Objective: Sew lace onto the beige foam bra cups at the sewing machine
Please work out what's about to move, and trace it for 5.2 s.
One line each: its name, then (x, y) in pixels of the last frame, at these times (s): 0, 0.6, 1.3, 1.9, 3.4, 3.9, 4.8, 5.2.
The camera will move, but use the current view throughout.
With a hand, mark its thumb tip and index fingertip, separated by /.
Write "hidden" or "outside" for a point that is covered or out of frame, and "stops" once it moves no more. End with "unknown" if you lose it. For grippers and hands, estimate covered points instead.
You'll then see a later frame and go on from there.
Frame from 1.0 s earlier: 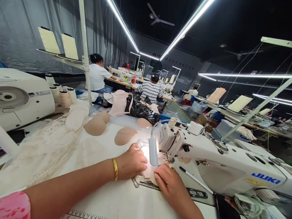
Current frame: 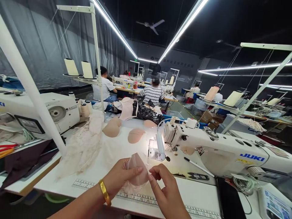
beige foam bra cup with lace: (137, 172) (140, 188) (141, 191) (145, 200) (145, 200) (142, 197) stops
right hand: (152, 176)/(150, 177) (155, 183)/(153, 191) (155, 184)/(153, 164) (158, 203)/(156, 211) (161, 208)/(158, 188) (163, 196)/(161, 201) (160, 198)/(157, 204) (166, 184)/(165, 197)

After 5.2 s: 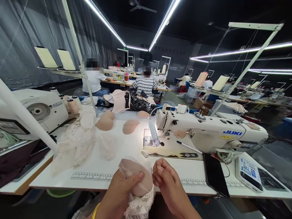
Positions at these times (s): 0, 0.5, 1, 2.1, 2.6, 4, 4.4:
beige foam bra cup with lace: (137, 178) (136, 179) (137, 176) (141, 190) (143, 191) (144, 175) (142, 156)
left hand: (145, 171)/(146, 169) (146, 173)/(146, 170) (144, 167)/(146, 160) (140, 193)/(139, 203) (142, 200)/(142, 209) (147, 173)/(153, 168) (145, 167)/(147, 167)
right hand: (158, 164)/(158, 175) (152, 171)/(153, 179) (159, 161)/(155, 152) (156, 187)/(156, 192) (156, 196)/(162, 199) (155, 160)/(153, 160) (156, 160)/(154, 160)

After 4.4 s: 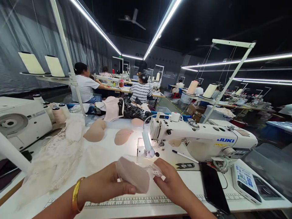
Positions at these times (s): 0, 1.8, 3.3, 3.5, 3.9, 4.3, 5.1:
beige foam bra cup with lace: (136, 174) (149, 155) (149, 153) (148, 153) (147, 152) (145, 148) (138, 142)
right hand: (151, 177)/(149, 176) (162, 162)/(151, 151) (162, 153)/(156, 150) (162, 153)/(156, 151) (159, 160)/(151, 161) (159, 162)/(151, 162) (156, 160)/(151, 157)

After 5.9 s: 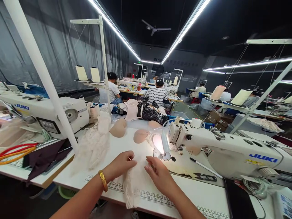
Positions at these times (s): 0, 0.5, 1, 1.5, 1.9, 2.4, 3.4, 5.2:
sheer cream lace piece: (134, 181) (137, 184) (142, 177) (142, 181) (138, 193) (150, 153) (149, 156) (158, 159)
beige foam bra cup: (117, 130) (117, 130) (120, 124) (141, 154) (135, 184) (147, 155) (153, 162) (161, 161)
left hand: (136, 162)/(130, 162) (144, 164)/(135, 164) (126, 127)/(124, 125) (145, 152)/(142, 147) (149, 178)/(158, 154) (147, 156)/(145, 160) (155, 159)/(154, 164) unknown
right hand: (148, 166)/(146, 160) (152, 159)/(151, 167) (152, 160)/(152, 165) (161, 153)/(153, 160) (151, 172)/(148, 171) (164, 159)/(156, 160) (171, 165)/(162, 165) (174, 163)/(167, 160)

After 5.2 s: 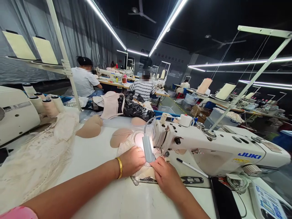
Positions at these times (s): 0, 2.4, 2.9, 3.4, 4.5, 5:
sheer cream lace piece: (139, 167) hidden (134, 204) (141, 192) (144, 186) (143, 179)
beige foam bra cup: (144, 167) hidden (141, 181) (144, 174) (147, 170) (146, 167)

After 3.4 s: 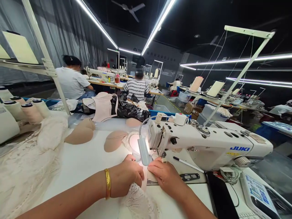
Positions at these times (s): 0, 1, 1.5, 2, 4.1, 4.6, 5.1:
sheer cream lace piece: (139, 198) (142, 191) (141, 183) (143, 180) (145, 177) (144, 175) (147, 175)
beige foam bra cup: (142, 178) (144, 173) (143, 170) (143, 165) (144, 171) (144, 168) (145, 167)
left hand: (128, 188)/(133, 195) (133, 183)/(138, 187) (128, 180)/(134, 183) (142, 167)/(138, 172) (137, 170)/(141, 175) (130, 171)/(139, 171) unknown
right hand: (154, 169)/(146, 172) (157, 170)/(148, 172) (154, 181)/(146, 188) (157, 173)/(148, 176) (156, 174)/(150, 173) (159, 166)/(148, 166) (159, 168)/(149, 169)

